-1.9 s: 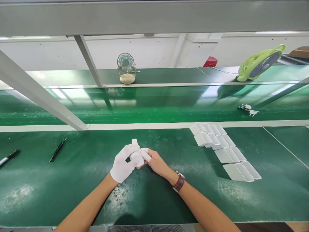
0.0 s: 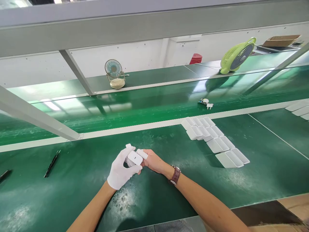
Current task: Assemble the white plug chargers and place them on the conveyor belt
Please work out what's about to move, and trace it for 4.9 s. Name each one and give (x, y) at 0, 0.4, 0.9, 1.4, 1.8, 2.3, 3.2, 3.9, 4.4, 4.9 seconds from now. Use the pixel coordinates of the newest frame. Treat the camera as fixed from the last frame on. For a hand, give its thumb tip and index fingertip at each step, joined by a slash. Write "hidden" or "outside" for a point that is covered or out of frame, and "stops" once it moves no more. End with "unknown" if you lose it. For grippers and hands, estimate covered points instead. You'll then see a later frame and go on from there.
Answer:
white plug charger: (135, 158) (135, 158) (133, 156) (133, 156) (133, 156) (132, 153) (132, 155) (135, 149) (134, 155) (133, 159)
left hand: (136, 163)/(133, 148) (136, 163)/(133, 148) (135, 161)/(132, 147) (136, 162)/(131, 146) (136, 161)/(132, 146) (134, 159)/(131, 145) (132, 155)/(131, 148) (134, 156)/(130, 145) (130, 130)/(129, 124) (144, 115)/(141, 107)
right hand: (136, 151)/(135, 160) (136, 150)/(135, 159) (135, 151)/(129, 153) (133, 151)/(128, 154) (134, 151)/(129, 154) (136, 153)/(132, 150) (139, 157)/(133, 148) (138, 154)/(139, 146) (138, 159)/(134, 154) (138, 166)/(134, 160)

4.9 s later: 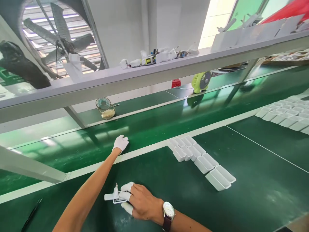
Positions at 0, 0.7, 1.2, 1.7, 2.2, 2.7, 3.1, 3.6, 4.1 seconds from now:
white plug charger: (117, 197) (118, 192) (120, 186) (116, 190) (119, 191) (118, 191) (119, 192) (120, 194) (132, 204)
left hand: (130, 142)/(128, 135) (125, 155)/(128, 151) (124, 195)/(118, 174) (119, 194)/(115, 178) (120, 196)/(118, 180) (121, 195)/(117, 178) (121, 196)/(116, 179) (124, 196)/(117, 190) (135, 213)/(130, 215)
right hand: (122, 205)/(118, 197) (124, 197)/(119, 196) (126, 181)/(123, 179) (133, 171)/(133, 168) (116, 196)/(118, 178) (123, 186)/(119, 179) (123, 186)/(119, 180) (123, 186)/(119, 184) (132, 178)/(120, 186)

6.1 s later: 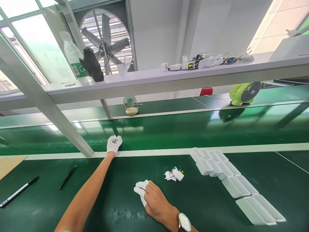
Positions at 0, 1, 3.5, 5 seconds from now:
white plug charger: (116, 140) (56, 144) stops
circuit board with white plug cap: (175, 175) (175, 175) (173, 174) (152, 165)
white charger shell: (251, 212) (251, 212) (127, 172) (134, 176)
left hand: (120, 138)/(115, 136) (202, 168)/(206, 156) (130, 173)/(129, 178) (135, 184)/(132, 163)
right hand: (143, 194)/(132, 190) (141, 199)/(142, 200) (175, 171)/(178, 175) (153, 170)/(149, 157)

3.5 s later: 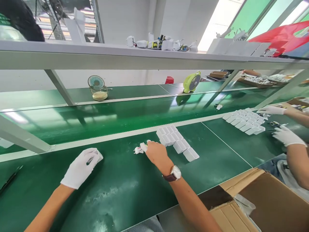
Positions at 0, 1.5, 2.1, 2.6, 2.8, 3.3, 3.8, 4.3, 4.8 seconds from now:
circuit board with white plug cap: (141, 148) (122, 145) (121, 149) (112, 157) (111, 159) (110, 161) stops
white charger shell: (97, 157) (105, 158) (114, 163) (105, 162) (105, 163) stops
left hand: (100, 155)/(100, 161) (107, 165)/(102, 147) (112, 174)/(112, 150) (109, 164)/(105, 154) (109, 164)/(106, 155) (108, 164)/(107, 155) (107, 162)/(107, 156) (107, 162)/(107, 158) (108, 163)/(107, 160)
right hand: (142, 145)/(145, 147) (124, 148)/(120, 138) (122, 153)/(120, 141) (116, 162)/(110, 148) (115, 164)/(108, 151) (114, 165)/(106, 153) (113, 165)/(104, 154) stops

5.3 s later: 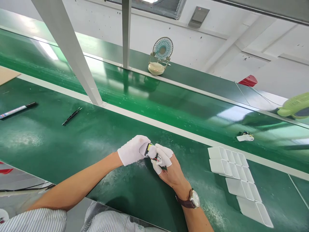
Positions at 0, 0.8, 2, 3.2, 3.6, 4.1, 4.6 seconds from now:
circuit board with white plug cap: (153, 152) (154, 152) (161, 154) (195, 146) (181, 170) (193, 172) hidden
white charger shell: (144, 150) (145, 150) (152, 151) (184, 149) (169, 169) (179, 169) (199, 183)
left hand: (148, 151)/(148, 148) (147, 151)/(149, 141) (147, 149)/(149, 145) (145, 141)/(148, 136) (141, 137)/(146, 134) (147, 149)/(151, 139) (147, 154)/(147, 132)
right hand: (156, 159)/(155, 147) (157, 159)/(156, 147) (154, 159)/(155, 145) (151, 155)/(145, 149) (150, 155)/(145, 148) (148, 153)/(143, 145) (152, 150)/(150, 142)

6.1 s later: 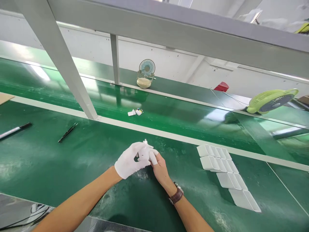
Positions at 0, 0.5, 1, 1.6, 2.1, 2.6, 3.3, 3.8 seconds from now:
circuit board with white plug cap: (146, 148) (159, 137) (170, 113) stops
white charger shell: (144, 154) (153, 139) (164, 118) stops
circuit board with white plug cap: (136, 112) (136, 112) (129, 106) (133, 141) (156, 156) (155, 163) (166, 165) (163, 162)
white charger shell: (224, 180) (224, 180) (224, 180) (224, 180) (224, 180) (224, 180) (205, 177) (139, 147)
left hand: (146, 159)/(146, 143) (138, 134)/(137, 131) (130, 111)/(128, 101) (130, 132)/(129, 131) (150, 156)/(145, 154) (149, 162)/(153, 151) (159, 166)/(160, 147) (144, 152)/(145, 144)
right hand: (150, 151)/(144, 149) (150, 157)/(148, 147) (149, 160)/(144, 152) (142, 182)/(139, 173) unknown

